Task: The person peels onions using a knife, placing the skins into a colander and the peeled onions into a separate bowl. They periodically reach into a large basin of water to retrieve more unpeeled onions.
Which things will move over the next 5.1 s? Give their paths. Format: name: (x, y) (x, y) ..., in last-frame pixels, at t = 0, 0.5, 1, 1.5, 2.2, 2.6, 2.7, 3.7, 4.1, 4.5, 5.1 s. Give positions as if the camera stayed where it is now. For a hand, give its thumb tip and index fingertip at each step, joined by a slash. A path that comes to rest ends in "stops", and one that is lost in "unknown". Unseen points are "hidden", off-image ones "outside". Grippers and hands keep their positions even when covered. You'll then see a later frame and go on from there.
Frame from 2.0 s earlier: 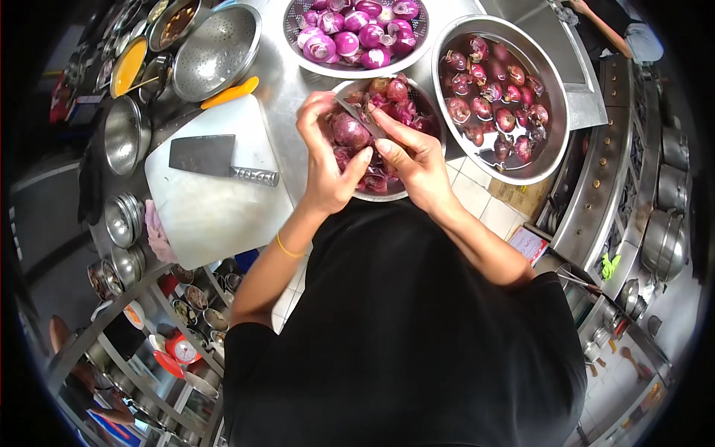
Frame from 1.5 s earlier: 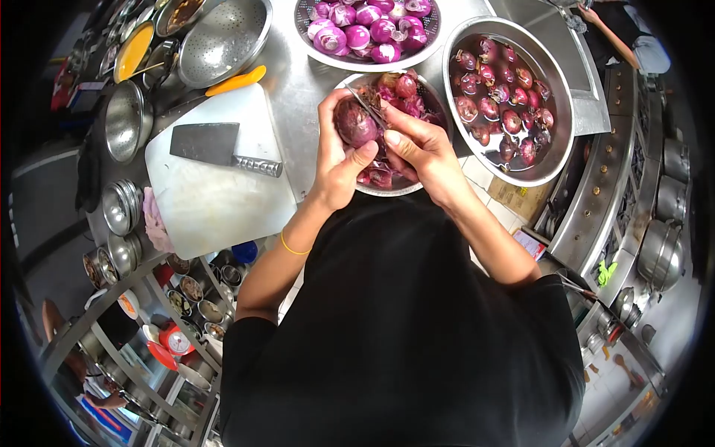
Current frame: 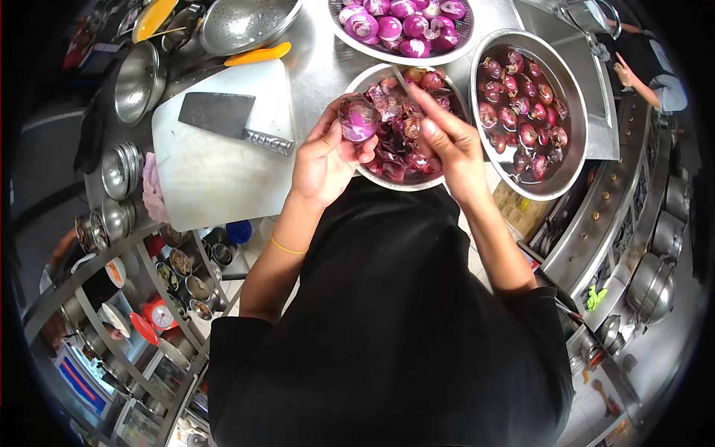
paring knife with brown handle: (418, 105) (386, 143) (384, 141) (413, 112) (384, 140) (406, 124) (393, 143) (385, 130) (387, 128) (395, 130) (435, 124)
red onion: (357, 118) (355, 117) (354, 118) (359, 118) (349, 120) (345, 117) (345, 116) (363, 129) (365, 126) (363, 122) (401, 114)
left hand: (336, 117)/(356, 92) (343, 118)/(350, 91) (353, 120)/(346, 90) (354, 127)/(353, 90) (358, 134)/(335, 90) (326, 123)/(344, 88) (329, 120)/(342, 86) (373, 143)/(348, 97) (378, 145)/(354, 97) (369, 139)/(353, 90) (410, 115)/(393, 92)
right hand: (419, 121)/(410, 90) (391, 154)/(391, 104) (393, 152)/(382, 110) (417, 126)/(408, 94) (389, 157)/(375, 121) (413, 145)/(404, 108) (401, 154)/(398, 110) (391, 137)/(376, 107) (390, 130)/(379, 102) (405, 125)/(379, 109) (444, 120)/(417, 99)

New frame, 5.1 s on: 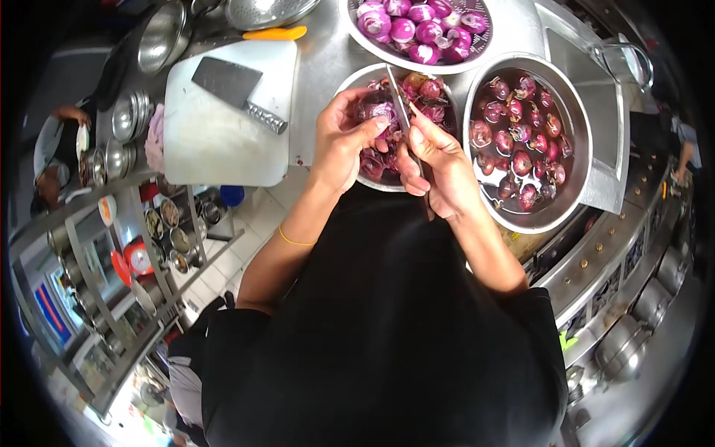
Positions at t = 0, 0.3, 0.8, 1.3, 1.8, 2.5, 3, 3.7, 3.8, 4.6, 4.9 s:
paring knife with brown handle: (407, 130) (445, 129) (416, 121) (412, 149) (414, 161) (412, 135) (436, 147) (400, 145) (399, 144) (403, 132) (391, 139)
red onion: (377, 114) (370, 127) (368, 125) (362, 136) (368, 139) (360, 144) (356, 135) (354, 137) (357, 133) (367, 127) (367, 122)
left hand: (384, 116)/(375, 92) (367, 131)/(366, 104) (367, 139)/(349, 91) (358, 146)/(362, 124) (342, 149)/(367, 139) (350, 151)/(350, 139) (361, 146)/(338, 121) (356, 144)/(345, 130) (365, 143)/(340, 122) (371, 136)/(359, 112) (374, 131)/(368, 90)
right hand: (415, 128)/(396, 102) (450, 119)/(436, 104) (414, 127)/(421, 108) (416, 163)/(415, 112) (419, 171)/(415, 126) (417, 151)/(405, 115) (437, 153)/(436, 104) (404, 153)/(391, 119) (407, 149)/(397, 115) (410, 138)/(399, 107) (396, 151)/(385, 116)

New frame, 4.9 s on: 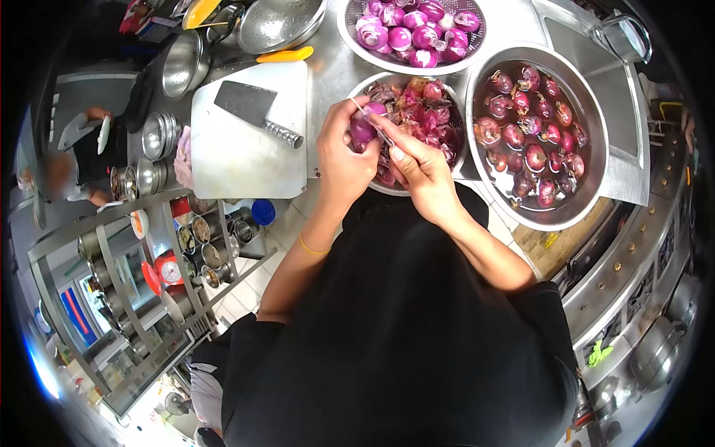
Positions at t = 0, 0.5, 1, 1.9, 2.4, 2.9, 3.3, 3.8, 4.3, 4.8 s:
paring knife with brown handle: (384, 136) (403, 142) (419, 122) (382, 130) (398, 117) (410, 119) (355, 138) (375, 142) (371, 144) (389, 131)
red onion: (364, 125) (356, 126) (376, 125) (348, 121) (306, 100) (320, 109) (327, 120) (320, 128) stops
left hand: (373, 133)/(360, 94) (366, 134)/(353, 101) (385, 138)/(373, 104) (342, 126)/(336, 113) (321, 109)/(294, 83) (305, 105)/(317, 91) (316, 114)/(329, 101) (301, 130)/(330, 108) stops
right hand: (390, 148)/(377, 116) (410, 151)/(405, 104) (424, 126)/(410, 105) (388, 137)/(371, 104) (399, 125)/(399, 92) (409, 123)/(416, 116) (355, 144)/(359, 110) (372, 148)/(384, 105) (371, 148)/(380, 105) (386, 133)/(383, 102)

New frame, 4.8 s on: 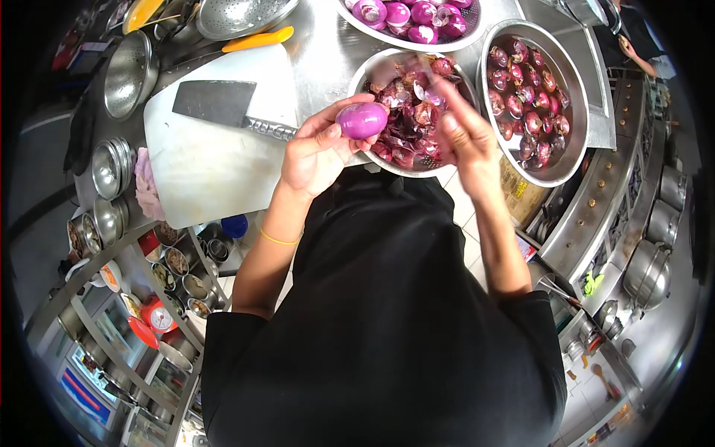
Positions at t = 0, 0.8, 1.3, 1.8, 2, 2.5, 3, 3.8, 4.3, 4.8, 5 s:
paring knife with brown handle: (445, 114) (450, 131) (461, 158) (441, 125) (460, 132) (421, 135) (451, 114) (495, 159) (609, 188) (585, 161) (587, 157)
red onion: (362, 120) (353, 114) (353, 120) (366, 111) (364, 109) (380, 115) (369, 118) outside hidden hidden hidden
left hand: (337, 119)/(368, 93) (341, 122)/(353, 89) (342, 126)/(354, 93) (356, 119)/(368, 90) (355, 114)/(364, 84) (388, 133)/(376, 82) (377, 141)/(370, 89) outside (520, 86)/(516, 77) (538, 90)/(539, 72) (548, 82)/(538, 69)
right hand: (442, 116)/(432, 82) (454, 140)/(444, 113) (459, 138)/(444, 134) (448, 128)/(443, 135) (465, 137)/(459, 142) (430, 143)/(415, 104) (459, 124)/(447, 97) (501, 185)/(504, 155) (605, 196)/(612, 180) (587, 173)/(585, 164) (591, 163)/(589, 156)

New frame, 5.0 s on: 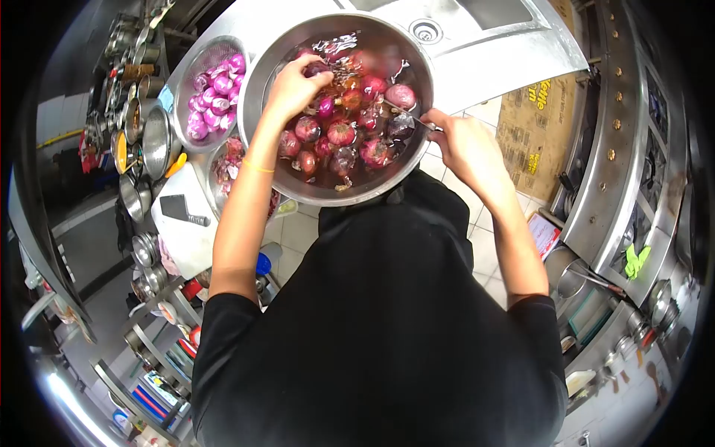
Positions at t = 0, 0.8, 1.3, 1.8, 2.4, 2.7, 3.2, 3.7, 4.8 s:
paring knife with brown handle: (425, 124) (263, 153) (211, 210) (197, 204) (192, 202) (188, 206) (207, 180) (200, 210) (205, 203)
red onion: (316, 70) (210, 187) (189, 209) (182, 209) (182, 208) (177, 211) (185, 206) (185, 211) (187, 215)
left hand: (328, 72)/(321, 64) (196, 188)/(201, 172) (184, 212)/(184, 195) (188, 213)/(174, 199) (178, 212)/(178, 196) (171, 217)/(175, 197) (178, 210)/(183, 190) (178, 211)/(180, 193) (185, 220)/(185, 196)
right hand: (438, 129)/(431, 120) (273, 161)/(262, 146) (214, 214)/(212, 206) (195, 211)/(196, 193) (193, 205)/(187, 192) (188, 203)/(185, 200) (205, 176)/(205, 176) (197, 214)/(199, 192) (205, 210)/(205, 202)

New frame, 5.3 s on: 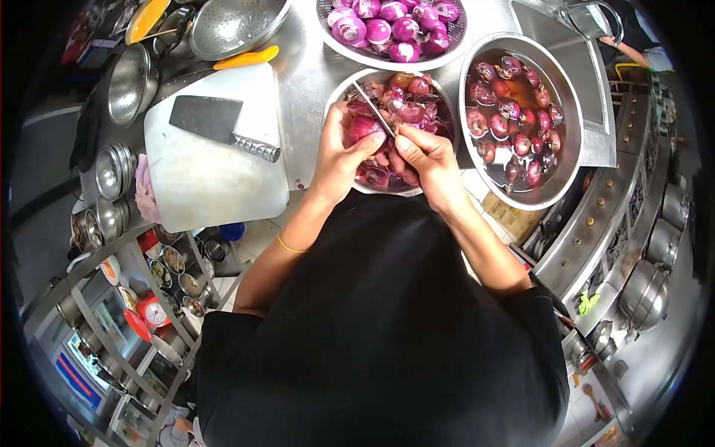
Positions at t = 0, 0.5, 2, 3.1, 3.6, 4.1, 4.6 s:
paring knife with brown handle: (389, 130) (424, 121) (414, 133) (374, 137) (395, 129) (415, 124) (458, 113)
red onion: (366, 132) (352, 134) (339, 128) (347, 131) (353, 137) (359, 145) (354, 135)
left hand: (380, 129)/(367, 104) (333, 130)/(355, 104) (318, 121)/(352, 105) (325, 124)/(362, 105) (345, 150)/(352, 99) (352, 144)/(350, 103) (348, 146)/(341, 104)
right hand: (397, 136)/(383, 120) (438, 117)/(411, 103) (420, 142)/(421, 103) (382, 145)/(373, 115) (400, 134)/(385, 110) (421, 131)/(404, 103) (466, 118)/(455, 88)

